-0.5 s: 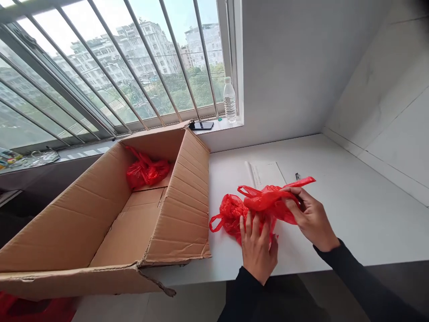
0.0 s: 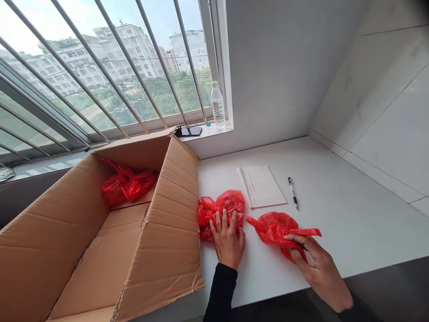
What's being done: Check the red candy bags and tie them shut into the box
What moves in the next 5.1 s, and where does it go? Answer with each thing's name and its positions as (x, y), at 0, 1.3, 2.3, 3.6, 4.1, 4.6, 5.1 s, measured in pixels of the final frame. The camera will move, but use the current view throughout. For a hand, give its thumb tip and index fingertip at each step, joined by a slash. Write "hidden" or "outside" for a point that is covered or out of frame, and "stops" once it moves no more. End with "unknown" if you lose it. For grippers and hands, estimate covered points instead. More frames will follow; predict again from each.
red plastic candy bag: (278, 231) (257, 243) (257, 248) (246, 254) (249, 250) (252, 252) (255, 258)
red plastic candy bag: (230, 209) (222, 199) stops
left hand: (237, 227)/(237, 210) (234, 249)/(228, 229) (236, 242)/(235, 228) (244, 226)/(239, 214) (233, 212)/(244, 214) (241, 230)/(246, 223) (242, 235)/(244, 212)
right hand: (290, 245)/(284, 237) (256, 220)/(251, 216) (258, 223)/(254, 223) (247, 222)/(245, 232) (255, 216)/(253, 220) (250, 215)/(241, 223) (255, 215)/(255, 219)

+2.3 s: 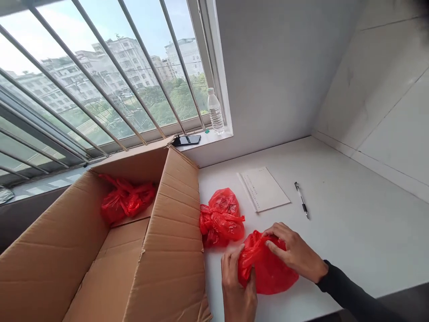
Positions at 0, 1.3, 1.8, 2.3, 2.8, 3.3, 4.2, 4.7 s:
red plastic candy bag: (268, 265) (257, 274) (259, 268) (263, 269) (266, 276) (265, 272) (271, 272) (274, 270)
left hand: (245, 265)/(243, 248) (254, 251)/(246, 234) (240, 234)/(253, 233) (251, 253)/(256, 244) (252, 257)/(252, 231) (236, 280)/(236, 259) (247, 282)/(249, 255) (243, 275)/(240, 263)
right hand: (268, 241)/(264, 240) (257, 246)/(255, 256) (266, 240)/(264, 244) (260, 235)/(250, 244) (265, 235)/(266, 239) (289, 232)/(288, 238) (287, 249)/(283, 224) (296, 235)/(294, 232)

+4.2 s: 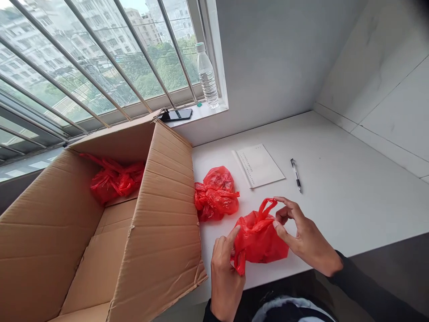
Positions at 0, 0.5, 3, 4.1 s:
red plastic candy bag: (260, 240) (264, 237) (263, 238) (267, 245)
left hand: (237, 249)/(240, 226) (234, 243)/(231, 234) (239, 246)/(234, 230) (244, 233)/(244, 227)
right hand: (276, 220)/(274, 197) (287, 206)/(285, 204) (277, 230)/(277, 230) (262, 218)/(264, 225)

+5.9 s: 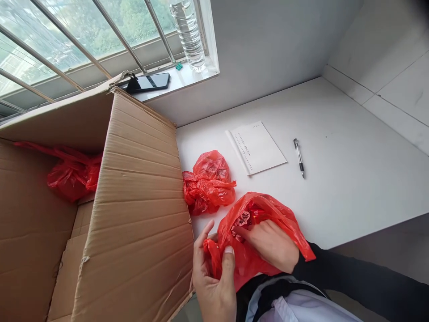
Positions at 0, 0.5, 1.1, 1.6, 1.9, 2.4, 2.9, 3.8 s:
red plastic candy bag: (253, 234) (249, 238) (251, 235) (257, 231) (256, 225) (256, 228) (251, 228) (256, 234)
left hand: (228, 244)/(209, 226) (225, 244)/(209, 225) (229, 241)/(214, 222) (239, 234)/(223, 211) (240, 228)/(227, 207) (227, 232)/(223, 216) (215, 227)/(216, 215) (224, 232)/(222, 219)
right hand: (250, 236)/(239, 235) (248, 227)/(241, 225) (265, 215)/(262, 213) (270, 210)/(264, 207) (269, 203)/(260, 196) (248, 229)/(249, 236) (244, 224)/(238, 217) (274, 235)/(270, 243)

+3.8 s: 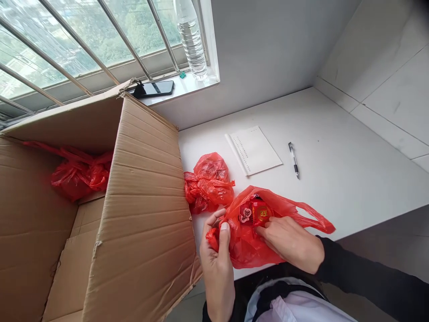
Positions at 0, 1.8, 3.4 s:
red plastic candy bag: (253, 229) (275, 245) (254, 233)
left hand: (224, 224)/(222, 213) (267, 238)/(228, 199) (231, 249)/(229, 225)

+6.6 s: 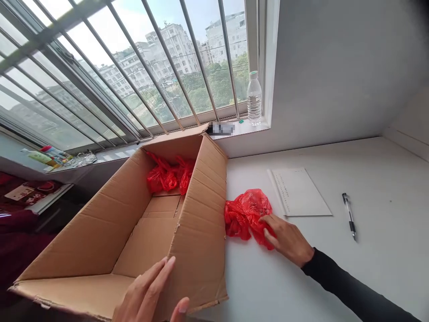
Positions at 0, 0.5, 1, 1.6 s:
red plastic candy bag: (257, 215) (280, 250) (278, 255) (286, 256)
right hand: (268, 228)/(260, 225) (292, 265)/(280, 254) (309, 243)/(304, 243) (326, 235)/(319, 240)

